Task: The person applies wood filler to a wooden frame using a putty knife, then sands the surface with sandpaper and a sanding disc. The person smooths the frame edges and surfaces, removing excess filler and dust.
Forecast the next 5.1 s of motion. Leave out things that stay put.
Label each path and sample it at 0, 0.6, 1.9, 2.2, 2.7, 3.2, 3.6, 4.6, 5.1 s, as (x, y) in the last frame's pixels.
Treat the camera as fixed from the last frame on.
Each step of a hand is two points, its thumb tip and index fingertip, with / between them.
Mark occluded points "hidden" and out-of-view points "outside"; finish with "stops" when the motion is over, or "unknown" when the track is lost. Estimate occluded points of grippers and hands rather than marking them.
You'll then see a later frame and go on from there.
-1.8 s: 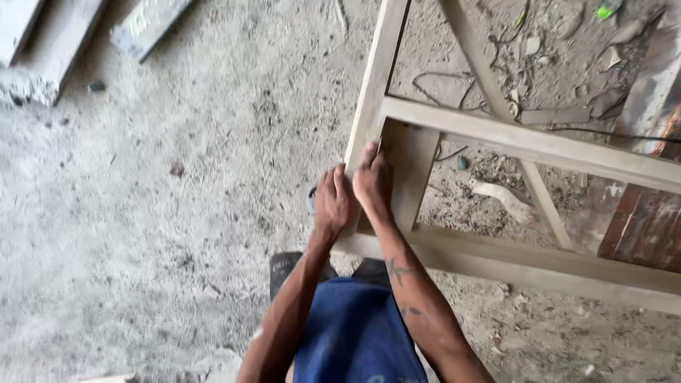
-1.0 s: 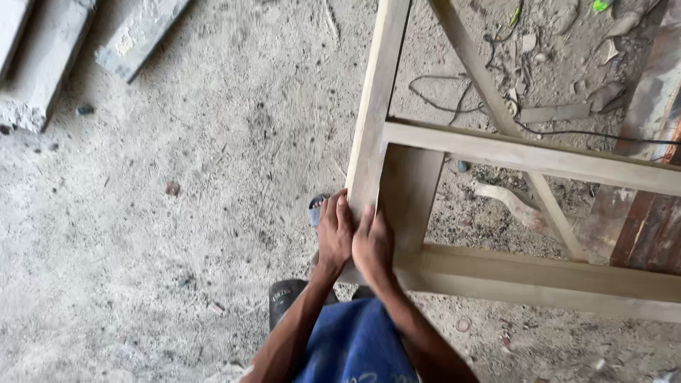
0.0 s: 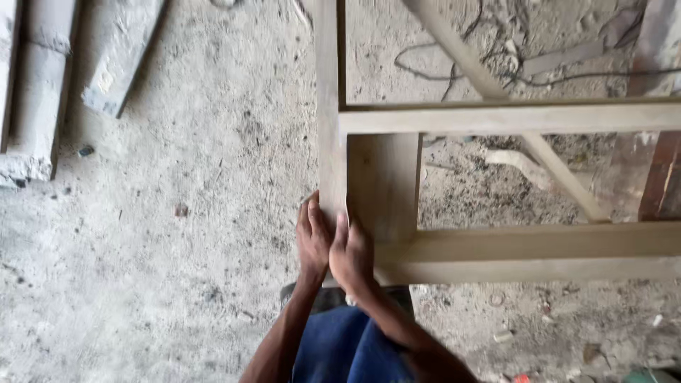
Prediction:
round red sanding disc: (347, 212) (350, 187) (462, 228) (467, 236) (445, 222) (365, 252) (372, 241) (378, 240) (372, 241)
left hand: (310, 205)/(318, 192) (311, 205)/(319, 193) (343, 201)/(340, 167) (360, 252)/(344, 234) (335, 264)/(325, 271) (326, 222)/(332, 223) (329, 218)/(331, 220) (332, 202)/(334, 210) (333, 193)/(334, 201)
right hand: (342, 192)/(342, 182) (343, 183)/(340, 192) (475, 226)/(461, 232) (481, 234)/(466, 237) (444, 222)/(433, 212) (366, 259)/(371, 258) (372, 243)/(374, 237) (369, 245)/(373, 236) (357, 247)/(365, 236)

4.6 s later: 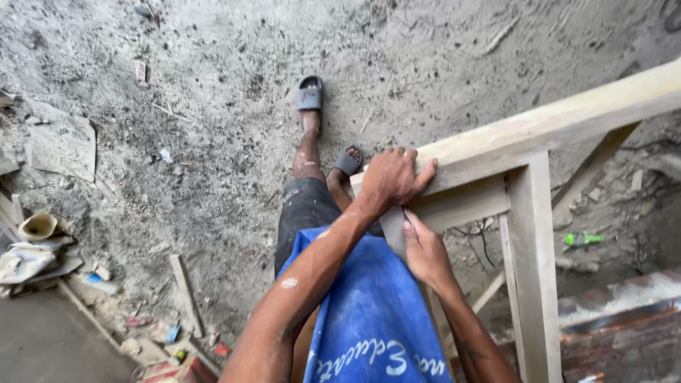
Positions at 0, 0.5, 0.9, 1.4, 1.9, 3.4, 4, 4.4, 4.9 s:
round red sanding disc: (404, 215) (408, 212) (408, 209) (407, 210) (407, 210) (411, 203) (485, 231) (467, 243) (469, 245)
left hand: (435, 163)/(409, 162) (439, 160)/(414, 157) (438, 161)/(412, 161) (436, 161)/(411, 163) (438, 163)/(412, 159) (445, 148)/(419, 159) (444, 161)/(419, 151) (408, 163)/(405, 153) (392, 174)/(400, 147)
right hand: (402, 211)/(400, 207) (401, 202)/(402, 202) (402, 208)/(399, 209) (400, 206)/(398, 206) (403, 206)/(398, 205) (396, 193)/(393, 195) (503, 217)/(484, 205) (493, 246)/(481, 230) (485, 241)/(465, 233)

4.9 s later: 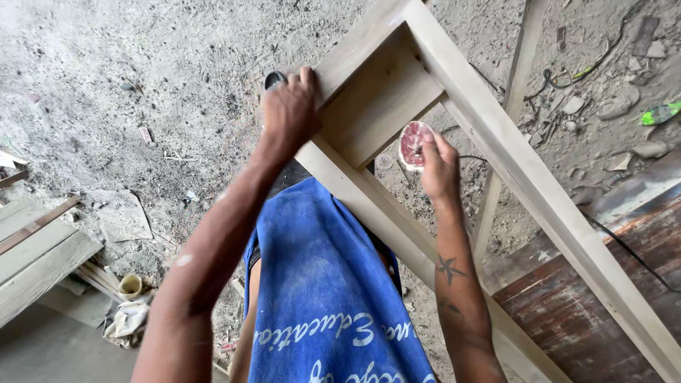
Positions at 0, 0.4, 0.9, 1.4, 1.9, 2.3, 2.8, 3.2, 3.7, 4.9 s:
round red sanding disc: (416, 146) (315, 123) (316, 132) (317, 141) (318, 150) (312, 146) (313, 149) (313, 149) (309, 143) (349, 144)
left hand: (306, 109)/(297, 78) (319, 104)/(310, 76) (324, 86)/(329, 69) (323, 78)/(312, 73) (313, 81)/(318, 83) (311, 72)/(315, 80) (313, 72)/(316, 80) (313, 72)/(316, 81) (315, 76)/(317, 82) (292, 87)/(286, 60)
right hand: (427, 133)/(409, 136) (321, 100)/(324, 99) (322, 99)/(318, 102) (352, 107)/(348, 125) (357, 112)/(340, 122) (351, 113)/(320, 133) (345, 103)/(336, 116) (350, 97)/(326, 115) (348, 102)/(328, 127) (351, 140)/(356, 140)

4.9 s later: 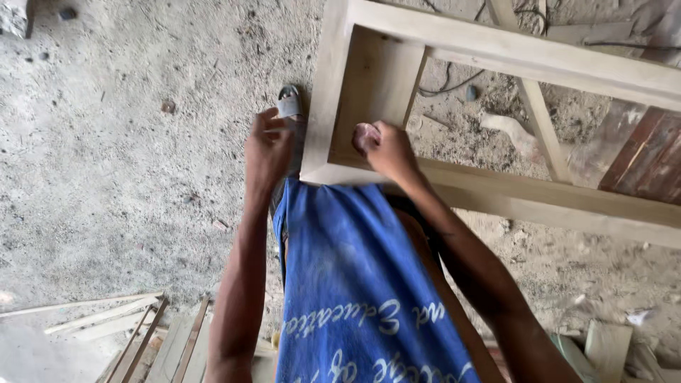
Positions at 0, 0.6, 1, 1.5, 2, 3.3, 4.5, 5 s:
round red sanding disc: (366, 138) (337, 153) (339, 149) (339, 150) (337, 148) hidden hidden hidden
left hand: (293, 127)/(276, 109) (312, 88)/(315, 81) (309, 85)/(316, 84) (309, 85)/(316, 86) (310, 86)/(318, 86) (316, 91)/(318, 89) (318, 34)/(323, 41) (320, 50)/(327, 50)
right hand: (365, 135)/(369, 130) (330, 149)/(329, 147) (336, 152)/(338, 154) (340, 154)/(340, 156) (336, 152)/(337, 156) (325, 146)/(330, 150) (330, 121)/(336, 132) (341, 125)/(344, 136)

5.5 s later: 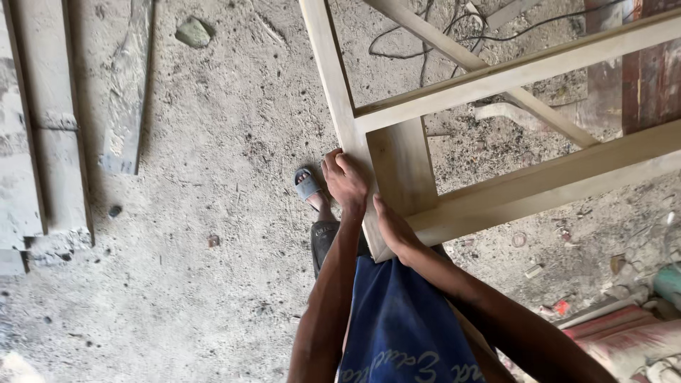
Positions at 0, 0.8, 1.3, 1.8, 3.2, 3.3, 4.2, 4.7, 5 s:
left hand: (338, 156)/(340, 151) (337, 157)/(338, 152) (337, 156)/(339, 152) (337, 155)/(339, 149) (336, 152)/(338, 149) (337, 151)/(338, 147) (409, 231)/(389, 211) (404, 247)/(386, 227) (416, 228)/(391, 218)
right hand: (379, 200)/(380, 203) (372, 213)/(376, 215) (392, 213)/(390, 208) (391, 219)/(388, 219) (379, 206)/(374, 204) (374, 207)/(374, 203) (361, 203)/(375, 191) (352, 218)/(370, 210) (353, 214)/(371, 208)

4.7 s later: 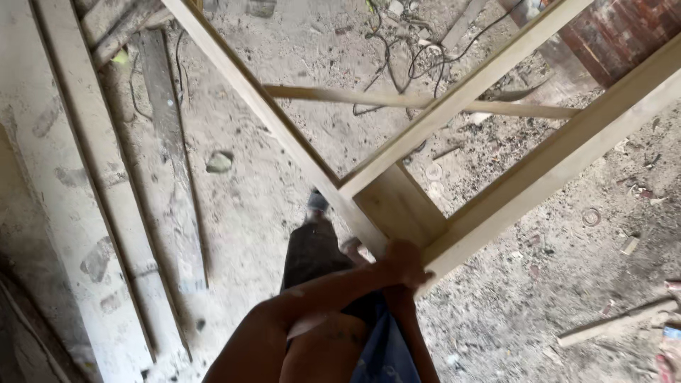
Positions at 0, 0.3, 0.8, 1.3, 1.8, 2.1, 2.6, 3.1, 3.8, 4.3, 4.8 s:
left hand: (436, 282)/(414, 269) (436, 262)/(412, 260) (425, 274)/(408, 269) (418, 283)/(404, 278) (418, 282)/(403, 278) (418, 273)/(403, 270) (423, 266)/(407, 264) (425, 260)/(408, 262) (431, 261)/(411, 259) (436, 263)/(418, 258) (433, 254)/(415, 252)
right hand: (379, 272)/(392, 259) (377, 269)/(392, 257) (373, 269)/(390, 262) (376, 264)/(395, 259) (379, 260)/(390, 255) (379, 261)/(393, 256) (381, 266)/(399, 263) (384, 263)/(398, 260) (389, 255)/(400, 253) (390, 257)/(398, 256) (391, 251)/(396, 250)

